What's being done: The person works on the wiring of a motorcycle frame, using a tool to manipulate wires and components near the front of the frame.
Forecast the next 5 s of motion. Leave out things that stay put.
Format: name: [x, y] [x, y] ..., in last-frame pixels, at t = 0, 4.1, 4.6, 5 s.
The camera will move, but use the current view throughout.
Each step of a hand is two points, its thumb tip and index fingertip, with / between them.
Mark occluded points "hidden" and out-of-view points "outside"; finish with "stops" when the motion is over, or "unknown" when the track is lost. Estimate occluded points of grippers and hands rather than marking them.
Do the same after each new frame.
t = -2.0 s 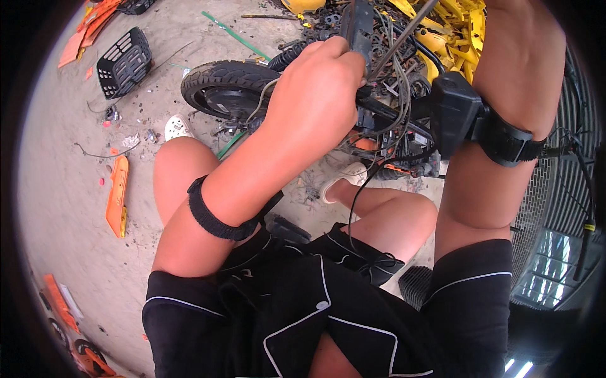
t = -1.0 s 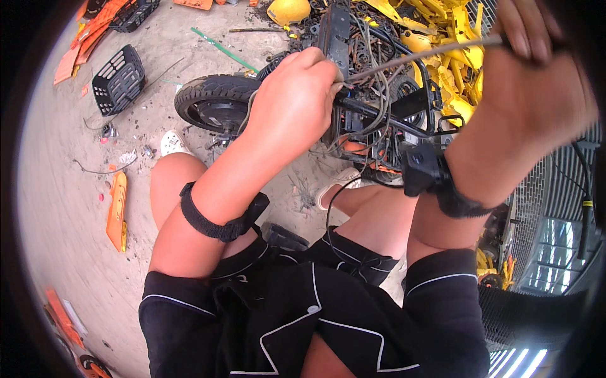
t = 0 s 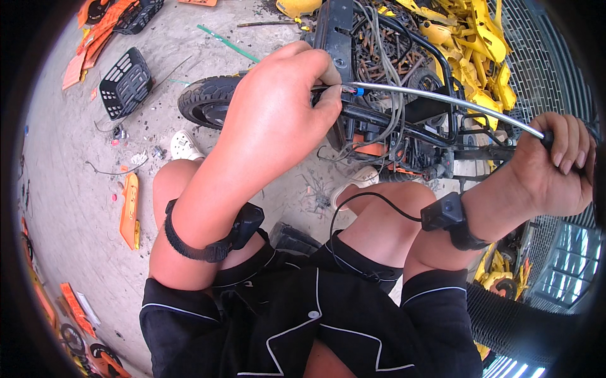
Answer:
grey electrical cable: [327, 87] [338, 85] [341, 91] [353, 120]
left hand: [328, 92]/[325, 86] [332, 85]/[324, 80] [331, 91]/[323, 85] [333, 117]/[329, 112]

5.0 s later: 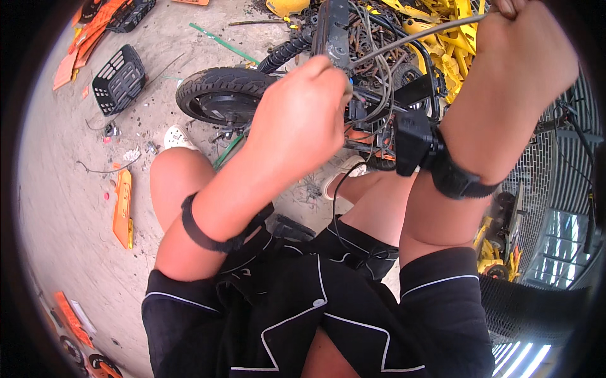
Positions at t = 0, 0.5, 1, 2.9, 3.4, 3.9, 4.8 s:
long screwdriver with black handle: hidden [451, 88] [445, 97] hidden hidden [435, 24] [464, 102]
grey electrical cable: [352, 94] [347, 69] [343, 72] [317, 74] [320, 74] [313, 75] [319, 79]
left hand: [335, 93]/[332, 88] [338, 76]/[342, 64] [327, 74]/[332, 65] [331, 76]/[322, 69] stops

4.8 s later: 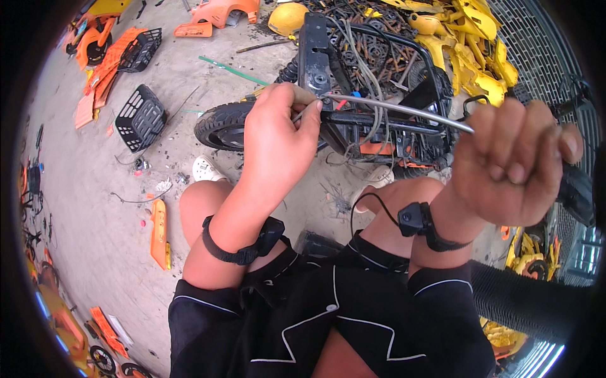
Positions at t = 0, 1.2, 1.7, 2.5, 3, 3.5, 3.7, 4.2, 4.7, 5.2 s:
long screwdriver with black handle: [436, 118] [419, 106] [408, 122] [404, 101] [392, 117] [398, 116] [403, 120] [406, 137] [414, 140] [390, 133]
grey electrical cable: [303, 112] [355, 116] [348, 118] [344, 114] [339, 119] [336, 120] [337, 123] [338, 131] [344, 133] [337, 125]
left hand: [314, 109]/[307, 104] [335, 125]/[344, 113] [335, 126]/[341, 113] [328, 122]/[331, 110] [332, 131]/[332, 115] [332, 129]/[329, 120] [332, 132]/[330, 122] [338, 141]/[335, 133] [339, 142]/[335, 130] [331, 144]/[326, 130]
right hand: [557, 141]/[568, 154] [365, 119]/[355, 109] [355, 125]/[351, 110] [353, 117]/[346, 111] [346, 126]/[339, 118] [341, 127]/[338, 118] [340, 131]/[339, 122] [341, 144]/[344, 135] [350, 142]/[349, 137] [347, 136]/[344, 126]

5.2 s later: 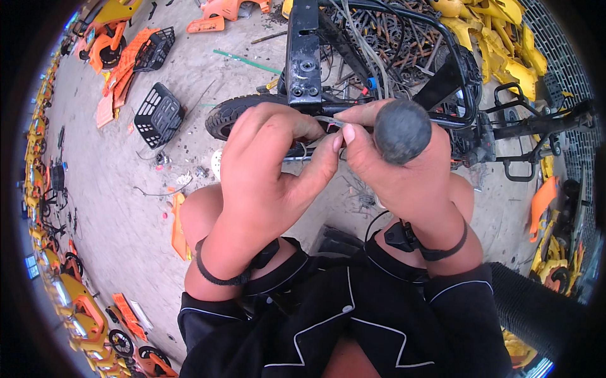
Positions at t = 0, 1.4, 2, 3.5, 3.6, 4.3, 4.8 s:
long screwdriver with black handle: [401, 131] [336, 192] [335, 225] [387, 160] [392, 159] [393, 166] [375, 202]
grey electrical cable: [333, 122] [324, 145] [321, 175] [333, 156] stops
left hand: [328, 145]/[317, 129] [316, 163]/[316, 132] [310, 190]/[300, 179] [324, 176]/[319, 168] [323, 176]/[320, 168] [324, 178]/[322, 161] [322, 171]/[323, 157]
right hand: [346, 135]/[343, 123] [339, 168]/[333, 144] [331, 196]/[336, 178] [338, 178]/[345, 164] [340, 178]/[345, 164] [342, 177]/[347, 163] [334, 185]/[341, 164]

